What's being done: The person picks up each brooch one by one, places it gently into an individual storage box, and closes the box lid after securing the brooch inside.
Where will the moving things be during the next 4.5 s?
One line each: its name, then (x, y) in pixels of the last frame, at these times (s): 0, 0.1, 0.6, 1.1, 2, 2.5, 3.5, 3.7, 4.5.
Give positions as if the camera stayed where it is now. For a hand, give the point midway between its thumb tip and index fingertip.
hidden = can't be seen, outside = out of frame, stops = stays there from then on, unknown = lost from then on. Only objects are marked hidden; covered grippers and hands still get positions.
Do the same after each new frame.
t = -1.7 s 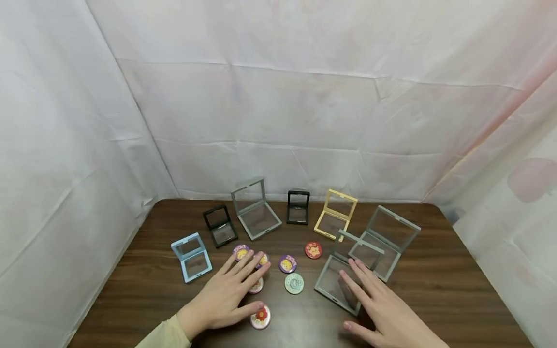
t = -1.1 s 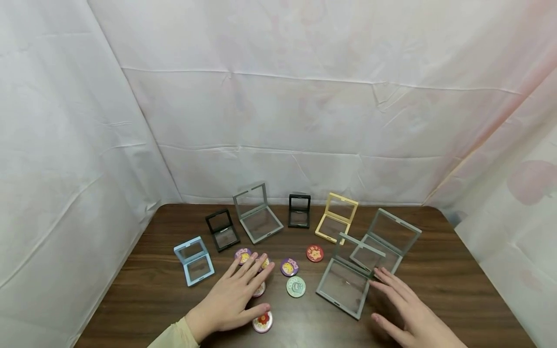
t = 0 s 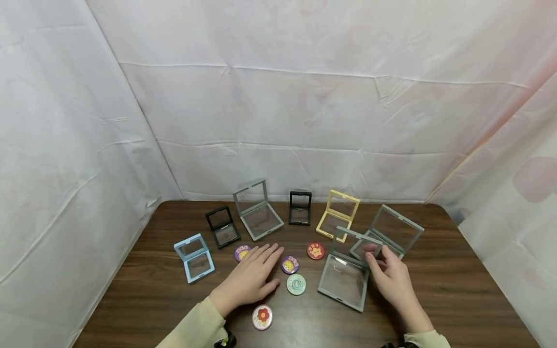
large gray display box: (349, 270) (346, 268) (337, 266) stops
purple and yellow round brooch: (290, 265) (290, 265) (290, 265) (290, 264) (291, 263) (289, 261) (326, 270) (329, 271) (332, 274)
left hand: (280, 267) (282, 264) (286, 264) (288, 266) (290, 265) (289, 263) (325, 272) (328, 273) (331, 276)
right hand: (367, 256) (364, 255) (355, 249) stops

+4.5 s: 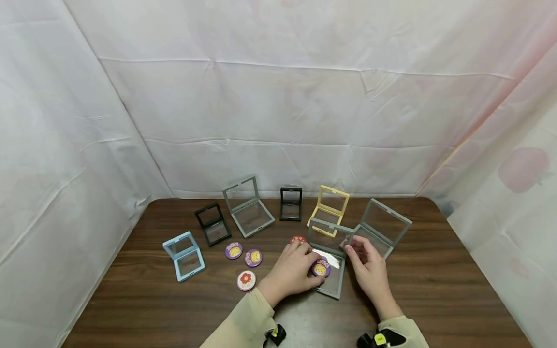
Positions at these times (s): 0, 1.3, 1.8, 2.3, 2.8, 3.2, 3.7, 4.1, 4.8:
left hand: (321, 271) (321, 270) (298, 246) (299, 248) (306, 259) stops
right hand: (348, 246) (348, 247) (350, 252) (347, 258) (347, 262) (342, 265) stops

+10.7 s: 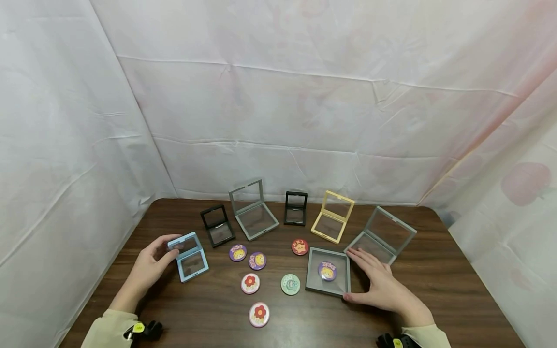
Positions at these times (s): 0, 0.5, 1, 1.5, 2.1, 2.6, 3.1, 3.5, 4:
small light blue display box: (189, 256) (188, 253) (194, 249) (194, 249) (196, 248) (198, 250) (202, 251) stops
right hand: (345, 275) (345, 275) (345, 275) (324, 253) (303, 246) (299, 246) (299, 247) (299, 250) (293, 249)

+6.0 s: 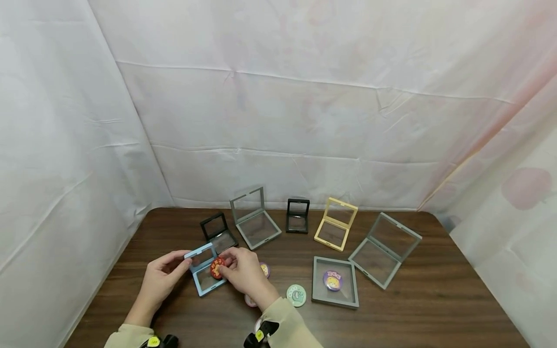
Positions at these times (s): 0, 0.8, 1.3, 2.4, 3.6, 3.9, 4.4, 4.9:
red paw-print round brooch: (218, 268) (216, 271) (212, 275) (210, 276) (209, 275) (209, 275) stops
left hand: (188, 260) (188, 259) (188, 259) (188, 259) (192, 270) (195, 275) (199, 274) (204, 277)
right hand: (216, 266) (214, 273) (211, 276) (209, 277) (212, 260) (214, 264) (215, 268) (219, 274)

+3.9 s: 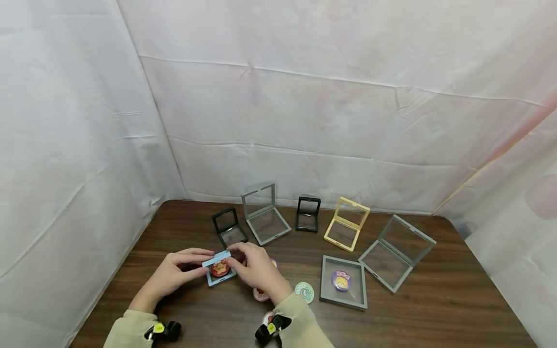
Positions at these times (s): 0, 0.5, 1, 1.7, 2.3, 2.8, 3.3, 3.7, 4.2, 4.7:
left hand: (206, 268) (210, 266) (214, 270) stops
right hand: (224, 257) (225, 261) (228, 268) (228, 263) stops

